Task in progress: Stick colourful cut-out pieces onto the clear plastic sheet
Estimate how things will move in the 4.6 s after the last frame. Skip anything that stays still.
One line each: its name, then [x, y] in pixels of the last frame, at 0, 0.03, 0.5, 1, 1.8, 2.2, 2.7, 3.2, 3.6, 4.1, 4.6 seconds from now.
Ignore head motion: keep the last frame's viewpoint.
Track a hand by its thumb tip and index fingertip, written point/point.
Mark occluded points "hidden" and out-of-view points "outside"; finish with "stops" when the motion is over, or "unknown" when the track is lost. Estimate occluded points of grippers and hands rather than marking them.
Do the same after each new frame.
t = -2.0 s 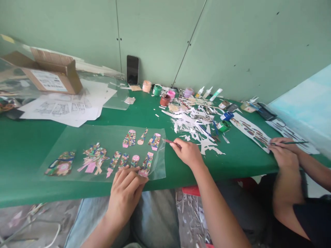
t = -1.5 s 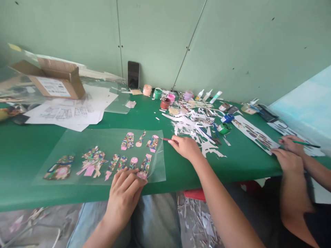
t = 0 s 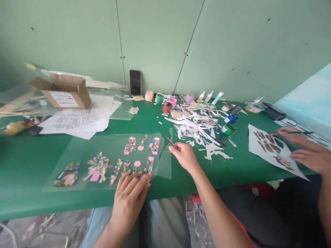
small red-handled cutting tool: [171, 143] [171, 142] [202, 136] hidden hidden [207, 123] [219, 123] [183, 140] [182, 136] [190, 144] [190, 144]
clear plastic offcut strip: [165, 157] [165, 157] [175, 149] hidden hidden hidden hidden [171, 147] [158, 127] [149, 131] [149, 128]
small white triangular paper scrap: hidden hidden hidden hidden hidden hidden hidden [173, 160] [159, 134] [150, 136] [151, 138]
left hand: [145, 183]/[151, 177] [145, 182]/[151, 174] [148, 166]/[149, 164] [148, 159]/[150, 162] [148, 160]/[150, 164] [149, 161]/[151, 164] [150, 162]/[151, 166] [162, 144]/[159, 138] [156, 122]/[151, 122] [149, 123]/[145, 120] [151, 125]/[147, 122]
right hand: [169, 148]/[175, 155] [170, 147]/[175, 154] [191, 139]/[189, 139] unknown

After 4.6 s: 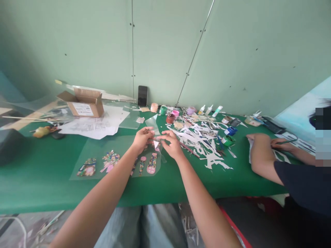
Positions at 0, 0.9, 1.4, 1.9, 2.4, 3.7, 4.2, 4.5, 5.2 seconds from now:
clear plastic offcut strip: [155, 136] [163, 135] [164, 135] [165, 134] [162, 135] [165, 143] [160, 133] [162, 135] [163, 140]
small white triangular paper scrap: [156, 145] [162, 136] [165, 134] [165, 134] hidden hidden hidden hidden hidden
left hand: [156, 133]/[153, 130] [166, 142]/[164, 138] [167, 139]/[162, 140] [165, 134]/[164, 135] [163, 133]/[164, 131] [169, 143]/[163, 144] [160, 132]/[155, 129] [162, 135]/[163, 131] [166, 136]/[164, 144]
right hand: [160, 140]/[156, 140] [164, 135]/[166, 134] [166, 133]/[168, 134] [170, 130]/[169, 133] [162, 138]/[160, 127] [165, 134]/[168, 141] [163, 136]/[162, 136] [162, 137]/[162, 128] [164, 135]/[163, 139]

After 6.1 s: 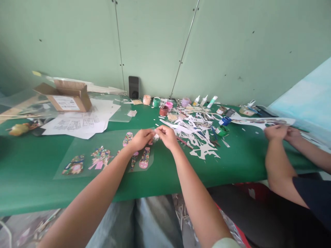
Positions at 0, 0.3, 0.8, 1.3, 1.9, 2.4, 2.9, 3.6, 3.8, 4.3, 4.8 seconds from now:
left hand: [157, 133]/[150, 141] [159, 133]/[153, 137] [156, 130]/[150, 136] [155, 132]/[151, 136] [152, 130]/[149, 134] [155, 129]/[153, 130] [155, 132]/[154, 128] [151, 126]/[151, 128] [155, 131]/[154, 126] [157, 133]/[155, 133] [155, 128]/[153, 129]
right hand: [154, 129]/[157, 134] [158, 126]/[160, 132] [161, 123]/[158, 128] [155, 128]/[156, 129] [157, 127]/[157, 126] [161, 125]/[161, 128] [157, 127]/[157, 128] [158, 128]/[156, 129] [161, 126]/[161, 124] [159, 126]/[160, 125] [155, 129]/[154, 130]

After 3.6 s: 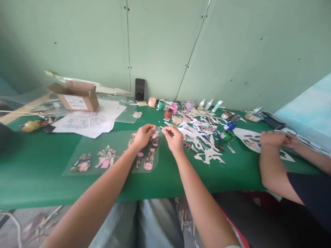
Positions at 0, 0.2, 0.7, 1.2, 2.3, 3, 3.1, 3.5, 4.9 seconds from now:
left hand: [157, 127]/[156, 129] [160, 132]/[159, 128] [163, 134]/[160, 134] [161, 130]/[158, 130] [162, 133]/[159, 128] [160, 131]/[157, 129] [161, 134]/[157, 128] [162, 138]/[161, 132] [164, 135]/[158, 136]
right hand: [163, 130]/[162, 131] [167, 127]/[166, 125] [165, 128]/[166, 126] [161, 130]/[159, 131] [161, 131]/[159, 129] [159, 134]/[156, 134] [159, 135]/[156, 132] [162, 132]/[161, 128] [160, 132]/[159, 127]

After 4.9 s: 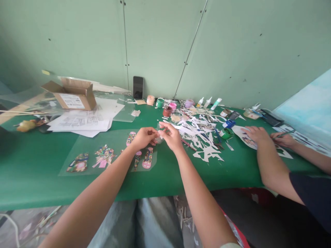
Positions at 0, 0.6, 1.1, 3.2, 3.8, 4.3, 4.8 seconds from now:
clear plastic sheet with colourful cut-outs: [110, 152] [110, 152] [110, 152] [110, 152] [110, 152] [110, 152] [117, 157]
left hand: [162, 134]/[157, 134] [157, 129]/[156, 130] [161, 129]/[155, 129] [144, 125]/[144, 122] [145, 126]/[145, 123] [143, 115]/[144, 112] [143, 173]/[146, 161]
right hand: [159, 130]/[158, 126] [159, 134]/[154, 133] [158, 131]/[159, 135] [252, 132]/[243, 133] [260, 120]/[248, 127] [168, 155]/[173, 151] [165, 152]/[165, 154]

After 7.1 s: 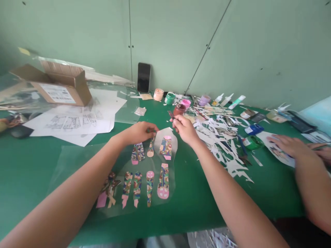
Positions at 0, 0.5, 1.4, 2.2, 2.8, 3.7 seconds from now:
small red-handled cutting tool: [172, 116] [167, 132] hidden hidden hidden hidden
left hand: [156, 134]/[159, 135] [158, 133]/[155, 140] [157, 134]/[155, 140] [157, 134]/[155, 141] [157, 135]/[154, 140] [160, 133]/[160, 136]
right hand: [172, 120]/[171, 123] [161, 133]/[170, 139] [161, 136]/[165, 143] [162, 139]/[165, 144] [164, 138]/[168, 144] [169, 145]/[173, 149]

